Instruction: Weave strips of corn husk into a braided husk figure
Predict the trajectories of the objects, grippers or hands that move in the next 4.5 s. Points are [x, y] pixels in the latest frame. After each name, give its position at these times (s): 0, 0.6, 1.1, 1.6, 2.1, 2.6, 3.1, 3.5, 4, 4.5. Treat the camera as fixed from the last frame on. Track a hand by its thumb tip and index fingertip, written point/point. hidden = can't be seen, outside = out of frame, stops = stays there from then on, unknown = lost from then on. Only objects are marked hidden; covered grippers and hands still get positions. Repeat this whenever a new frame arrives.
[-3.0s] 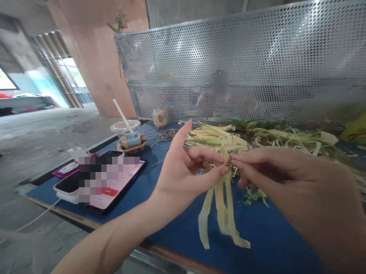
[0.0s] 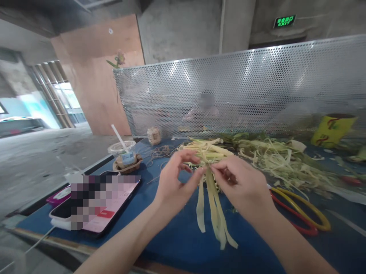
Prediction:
knotted bundle of corn husk strips: [210, 186] [206, 187] [204, 183] [208, 186] [224, 191] [226, 196] [225, 197] [227, 196] [234, 203] [282, 183]
red and yellow scissors: [289, 204] [289, 204] [289, 204] [289, 204] [289, 204] [280, 197] [284, 185] [283, 206] [270, 207] [304, 197]
left hand: [200, 167]/[194, 151] [206, 167]/[207, 161] [205, 164]/[201, 153] [210, 165]/[209, 158] [232, 166]/[224, 150] [240, 174]/[236, 168] [235, 173]/[231, 171] [232, 167]/[228, 165] [240, 170]/[234, 166] [284, 155]/[275, 152]
right hand: [217, 169]/[216, 174] [212, 169]/[211, 163] [213, 167]/[206, 165] [215, 165]/[211, 167] [237, 170]/[233, 173] [292, 210]/[292, 207] [290, 198]/[300, 194] [272, 223]/[287, 197] [260, 220]/[275, 199] [291, 209]/[298, 197]

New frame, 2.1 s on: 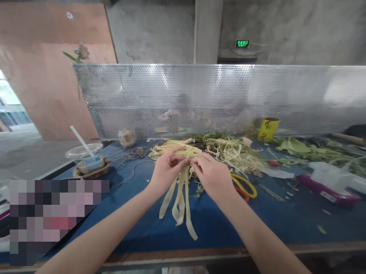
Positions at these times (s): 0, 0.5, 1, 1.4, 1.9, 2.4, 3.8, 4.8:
knotted bundle of corn husk strips: [184, 181] [185, 185] [184, 185] [185, 184] [189, 188] [223, 168] [191, 167] [177, 156]
red and yellow scissors: [239, 185] [230, 181] [231, 172] [225, 185] [218, 188] [238, 177] [233, 184] [227, 183]
left hand: [189, 160]/[185, 148] [195, 165]/[193, 161] [191, 164]/[189, 164] [189, 160]/[187, 159] [193, 161]/[190, 159] [223, 148]/[219, 147] [194, 147]/[193, 145] [170, 151]/[168, 148]
right hand: [194, 162]/[192, 165] [236, 189]/[237, 187] [234, 180]/[241, 177] [218, 199]/[228, 179] [211, 199]/[222, 182] [231, 187]/[236, 178] [228, 179]/[236, 182] [179, 161]/[180, 164]

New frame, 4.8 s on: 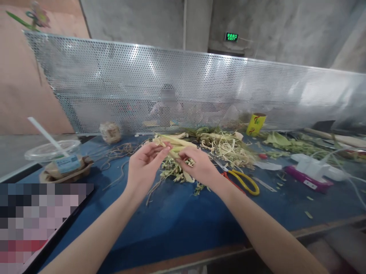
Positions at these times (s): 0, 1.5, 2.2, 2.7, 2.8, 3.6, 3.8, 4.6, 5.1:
knotted bundle of corn husk strips: [177, 154] [185, 151] [189, 153] [188, 166] [187, 168] [175, 166] [175, 166] [174, 163] [180, 168]
left hand: [170, 149]/[167, 145] [180, 166]/[190, 160] [177, 158]/[181, 165] [189, 171]/[191, 171] [191, 172]/[192, 175] [172, 153]/[177, 153] [173, 157]/[178, 155] [183, 164]/[182, 151] [182, 163]/[188, 169]
right hand: [179, 159]/[180, 163] [195, 140]/[186, 164] [189, 151]/[189, 145] [185, 156]/[185, 153] [185, 154]/[185, 152] [180, 164]/[179, 171] [182, 165]/[180, 169] [182, 165]/[187, 174] [187, 150]/[189, 159]

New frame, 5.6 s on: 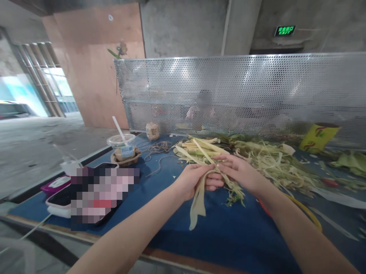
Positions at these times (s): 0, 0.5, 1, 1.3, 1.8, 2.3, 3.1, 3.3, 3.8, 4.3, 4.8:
knotted bundle of corn husk strips: [209, 170] [206, 166] [210, 164] [208, 166] [207, 165] [204, 160] [200, 160] [199, 162] [203, 166] stops
left hand: [214, 166]/[220, 172] [212, 158]/[215, 175] [209, 156]/[215, 162] [208, 159]/[215, 164] [207, 157]/[212, 161] [201, 157]/[210, 152] [204, 160]/[202, 161] [205, 159]/[206, 163] [205, 161]/[203, 171] [210, 157]/[206, 166] [207, 163]/[206, 168]
right hand: [216, 165]/[213, 161] [219, 166]/[218, 169] [215, 168]/[212, 171] [211, 170]/[210, 176] [209, 171]/[210, 171] [209, 170]/[212, 171] [210, 170]/[211, 169] [208, 172]/[210, 172] [209, 173]/[207, 175] [211, 173]/[208, 175] [211, 172]/[211, 174]

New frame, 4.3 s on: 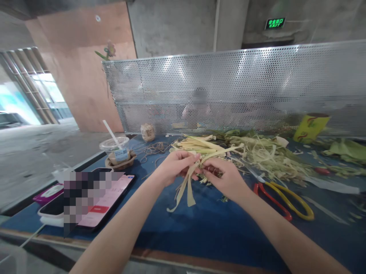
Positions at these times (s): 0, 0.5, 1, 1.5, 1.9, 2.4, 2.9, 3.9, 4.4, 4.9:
knotted bundle of corn husk strips: [196, 165] [197, 163] [200, 166] [203, 163] [204, 161] [201, 157] [209, 158] [211, 161] [208, 160] [208, 162]
left hand: [202, 155]/[199, 164] [199, 161]/[199, 166] [200, 168]/[209, 161] [204, 154]/[216, 154] [208, 160]/[215, 162] [202, 153]/[209, 153] [204, 157]/[210, 162] [199, 152]/[214, 162] [208, 165]/[208, 168] [206, 162]/[206, 163]
right hand: [204, 171]/[202, 173] [204, 170]/[204, 172] [204, 170]/[204, 172] [208, 165]/[205, 166] [210, 164]/[208, 165] [210, 168]/[201, 170] [217, 157]/[212, 157] [216, 161]/[210, 161] [213, 160]/[207, 161] [210, 160]/[215, 170]

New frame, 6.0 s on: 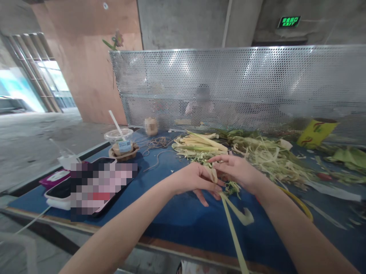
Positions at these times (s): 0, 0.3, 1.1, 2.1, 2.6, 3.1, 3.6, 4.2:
knotted bundle of corn husk strips: [217, 184] [216, 183] [214, 173] [207, 168] [207, 162] [203, 159] [211, 158] [212, 157]
left hand: [222, 192]/[226, 189] [221, 191]/[225, 187] [214, 173]/[214, 173] [205, 171]/[206, 170] [202, 158]/[204, 154] [202, 158]/[203, 154] [208, 165]/[208, 163] [205, 159]/[208, 156]
right hand: [211, 164]/[208, 164] [214, 165]/[211, 155] [238, 149]/[245, 131] [224, 158]/[221, 159] [218, 167]/[210, 154] [208, 168]/[203, 161] [212, 159]/[214, 165] [213, 159]/[211, 159]

